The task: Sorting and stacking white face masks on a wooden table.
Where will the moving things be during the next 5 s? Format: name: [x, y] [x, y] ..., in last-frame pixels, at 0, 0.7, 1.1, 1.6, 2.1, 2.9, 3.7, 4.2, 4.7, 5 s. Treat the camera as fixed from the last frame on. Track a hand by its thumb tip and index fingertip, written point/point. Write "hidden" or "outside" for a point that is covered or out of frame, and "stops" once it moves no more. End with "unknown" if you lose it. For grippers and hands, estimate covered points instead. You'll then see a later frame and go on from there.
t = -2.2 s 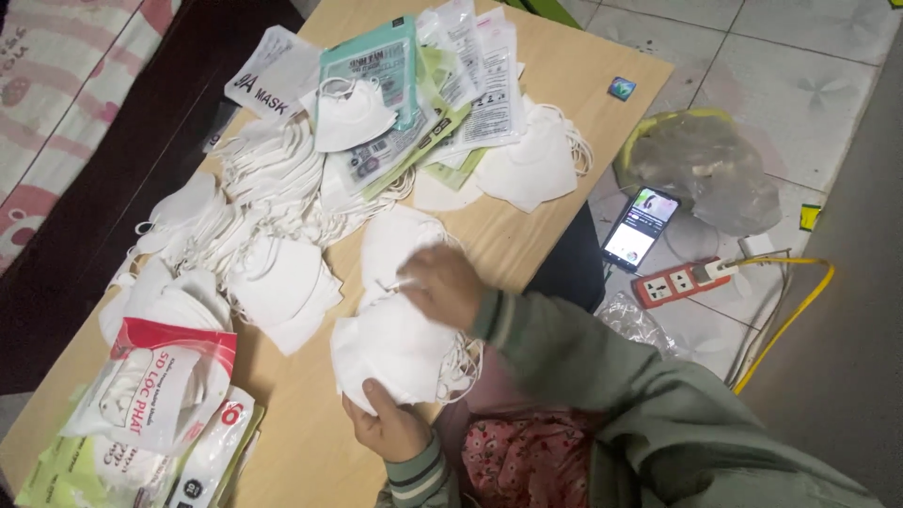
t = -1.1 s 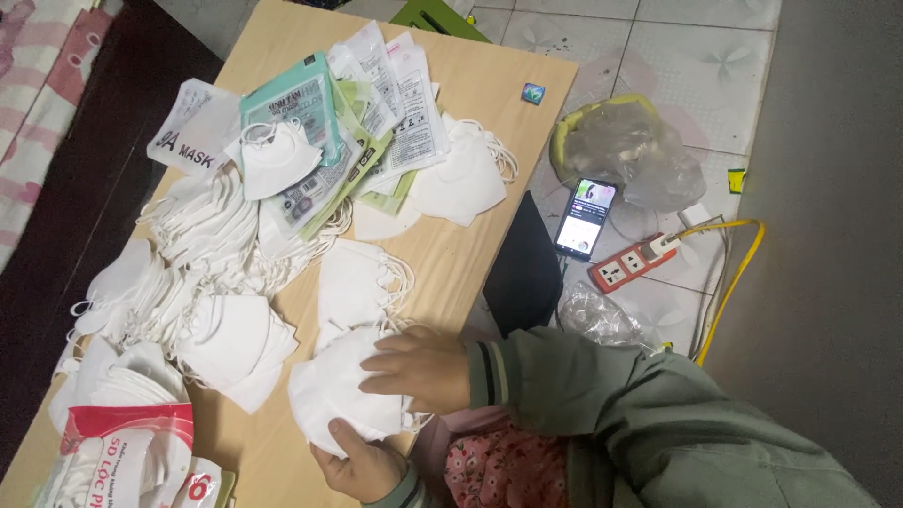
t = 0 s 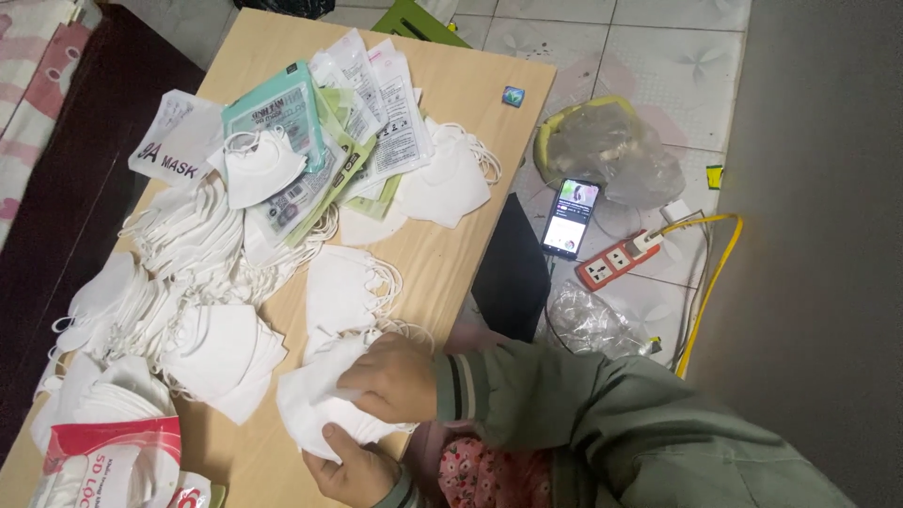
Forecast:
stack of white face masks: [336, 397] [357, 388] [366, 380] [354, 392] [366, 381] [356, 391] [382, 381] [375, 384] [370, 372] [373, 382]
white face mask: hidden hidden hidden hidden hidden [344, 283] [347, 295] [358, 376] [347, 364] [347, 387]
left hand: [330, 431]/[316, 422] [338, 429]/[326, 410] [349, 416]/[344, 404] [332, 440]/[324, 405] [337, 423]/[322, 410] [345, 423]/[318, 413] [351, 424]/[329, 410] [352, 433]/[352, 403] [356, 421]/[360, 403] [342, 446]/[341, 406]
right hand: [359, 396]/[343, 388] [340, 313]/[331, 293] [367, 279]/[362, 262] [356, 356]/[350, 344] [357, 271]/[347, 231] [352, 381]/[328, 354] [367, 278]/[361, 262] [386, 340]/[379, 324] [394, 347]/[388, 334] [382, 368]/[380, 360]

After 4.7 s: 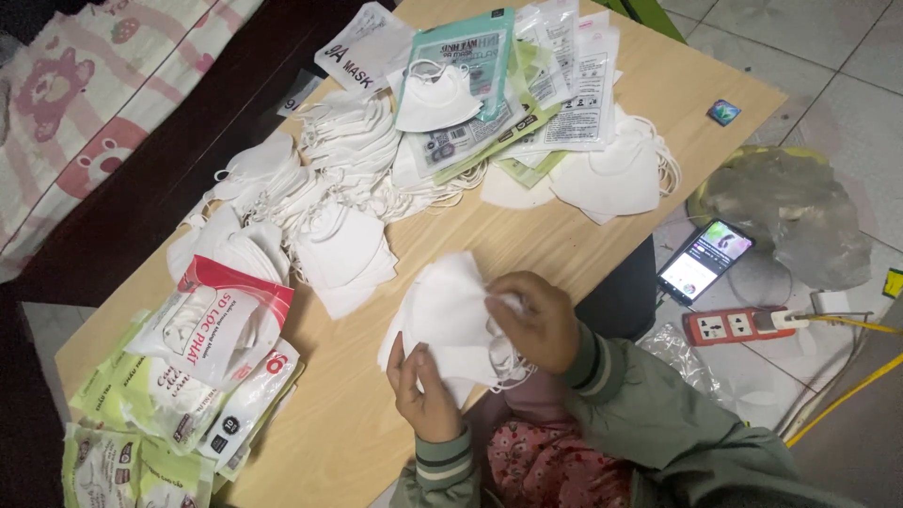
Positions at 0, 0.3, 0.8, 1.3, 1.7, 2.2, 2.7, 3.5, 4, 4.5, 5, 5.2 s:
stack of white face masks: [449, 322] [449, 331] [440, 314] [466, 225] [470, 224] [478, 221] stops
stack of white face masks: hidden hidden [359, 372] [409, 353] [431, 333] [439, 326] [438, 336] [433, 335] [441, 337] [435, 335] [436, 340] [429, 337]
white face mask: [451, 303] [439, 324] hidden hidden hidden hidden hidden hidden hidden hidden hidden hidden
white face mask: hidden hidden hidden hidden hidden [461, 258] [438, 333] hidden hidden hidden hidden hidden
white face mask: hidden hidden hidden hidden hidden hidden hidden [481, 219] [462, 236] [432, 331] hidden hidden
white face mask: hidden hidden hidden hidden hidden hidden hidden hidden hidden [476, 219] [451, 283] [428, 330]
left hand: [425, 358]/[431, 345] [409, 375]/[415, 340] [352, 407]/[356, 382] [396, 377]/[402, 360] [428, 350]/[407, 332] [420, 347]/[413, 324] [420, 361]/[374, 345] [422, 356]/[386, 344] [419, 354]/[413, 333] [426, 357]/[368, 350] [425, 356]/[417, 336] [426, 355]/[418, 340]
right hand: [492, 307]/[492, 293] [475, 321]/[477, 313] [445, 387]/[430, 325] [464, 271]/[466, 214] [473, 275]/[472, 235] [473, 291]/[462, 279] [488, 257]/[476, 228] [460, 313]/[456, 302] [484, 274]/[477, 257] [477, 289]/[469, 259] [460, 318]/[463, 305] [443, 367]/[435, 355]

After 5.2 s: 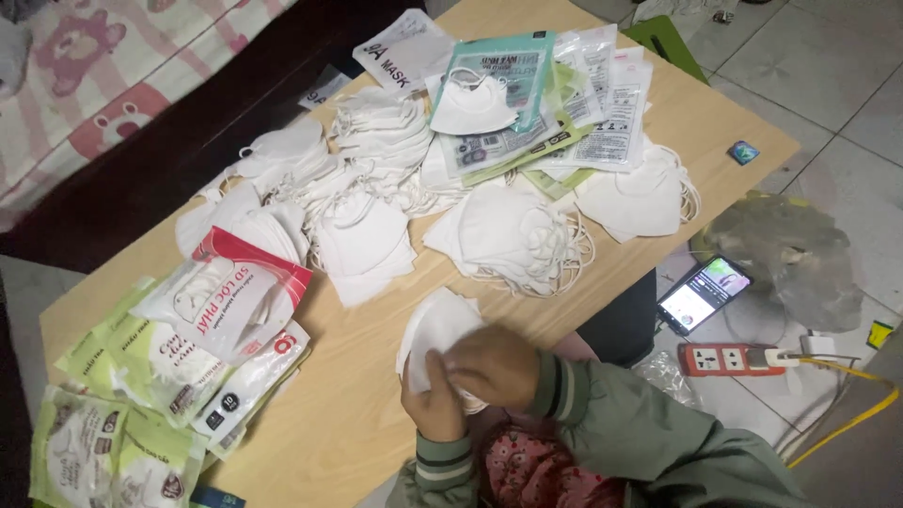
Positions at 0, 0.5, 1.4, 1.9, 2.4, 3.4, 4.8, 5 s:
stack of white face masks: [442, 339] [459, 338] [460, 345] [457, 350] [458, 348] [453, 336] [459, 341] [466, 345]
white face mask: hidden hidden [508, 231] [472, 278] [458, 345] hidden hidden hidden
right hand: [456, 370]/[449, 358] [510, 244]/[502, 231] [511, 271]/[506, 247] [490, 310]/[480, 293] [509, 278]/[504, 251] [467, 367]/[466, 360] [474, 396]/[471, 373] [508, 302]/[505, 272]

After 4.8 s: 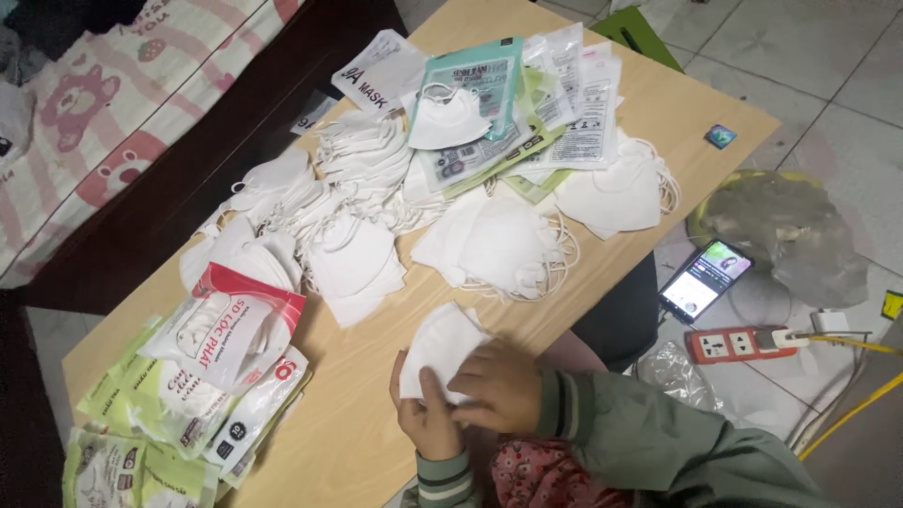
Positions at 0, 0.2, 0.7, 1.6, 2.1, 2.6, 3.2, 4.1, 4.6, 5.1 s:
white face mask: hidden hidden hidden [500, 242] [463, 264] [448, 344] hidden hidden hidden hidden
white face mask: hidden hidden hidden hidden hidden [503, 238] [503, 231] [451, 347] hidden hidden
white face mask: hidden hidden hidden hidden hidden hidden hidden [508, 244] [493, 261] [452, 342]
left hand: [421, 379]/[411, 357] [425, 375]/[408, 356] [429, 372]/[408, 356] [429, 374]/[428, 361] [417, 370]/[392, 354] [415, 366]/[403, 349] [423, 370]/[402, 352] [421, 371]/[404, 351] [425, 373]/[426, 357] [421, 368]/[406, 347]
right hand: [459, 407]/[456, 385] [489, 310]/[484, 280] [506, 290]/[502, 275] [509, 283]/[498, 262] [475, 288]/[471, 278] [466, 305]/[466, 300] [507, 256]/[503, 251] [508, 288]/[501, 267] [499, 302]/[494, 294] [485, 299]/[486, 293]

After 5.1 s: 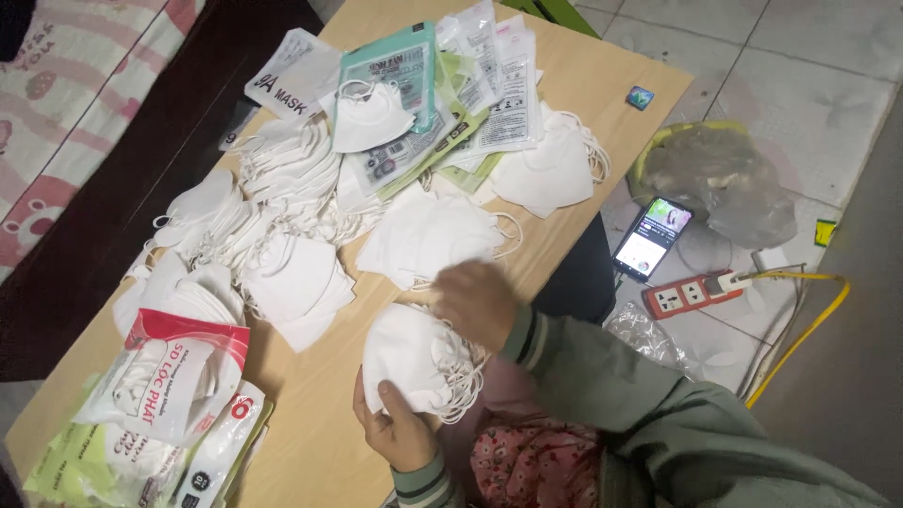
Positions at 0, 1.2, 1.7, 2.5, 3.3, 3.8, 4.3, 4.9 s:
white face mask: hidden [459, 237] [459, 230] [421, 356] hidden hidden hidden hidden
white face mask: hidden hidden hidden [461, 236] [459, 234] [414, 340] [422, 347] hidden
white face mask: hidden hidden hidden hidden hidden [449, 238] [447, 235] [409, 350]
left hand: [384, 389]/[366, 369] [396, 386]/[379, 366] [400, 385]/[393, 369] [399, 388]/[369, 374] [405, 386]/[400, 370] [396, 394]/[392, 368] [398, 385]/[389, 368] [402, 386]/[385, 364]
right hand: [443, 305]/[443, 300] [470, 277]/[458, 257] [470, 264]/[464, 257] [460, 274]/[453, 257] [463, 263]/[466, 261] [422, 379]/[427, 375] [461, 274]/[452, 263] [425, 405]/[425, 396]

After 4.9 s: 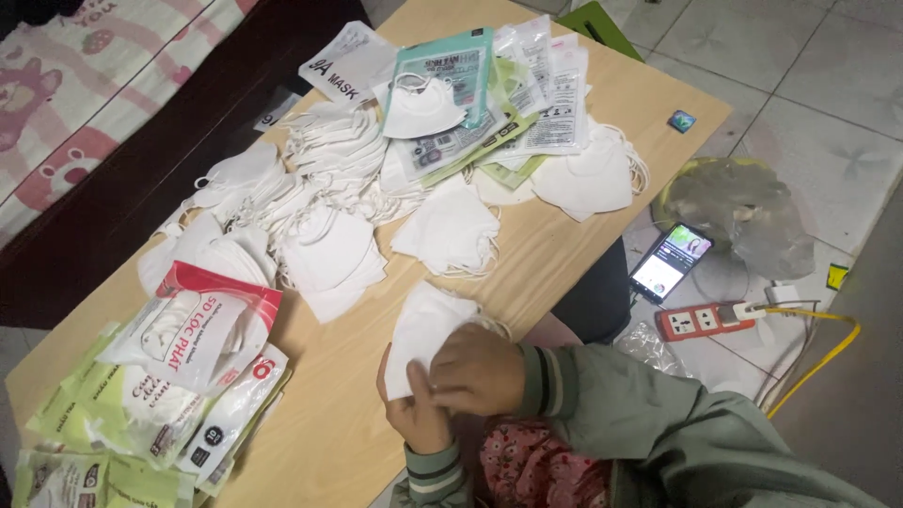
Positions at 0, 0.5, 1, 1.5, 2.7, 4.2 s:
white face mask: [451, 230] [447, 231] [434, 305] [436, 338] hidden hidden
white face mask: hidden hidden [451, 227] [446, 227] [432, 336] [436, 340]
left hand: [411, 371]/[395, 349] [414, 372]/[378, 359] [414, 374]/[408, 355] [408, 373]/[386, 354] [400, 382]/[416, 378] [424, 373]/[414, 357]
right hand: [438, 387]/[438, 379] [466, 259]/[456, 247] [452, 319]/[448, 312] [448, 275]/[442, 258] [454, 320]/[454, 274] [449, 233]/[448, 211]

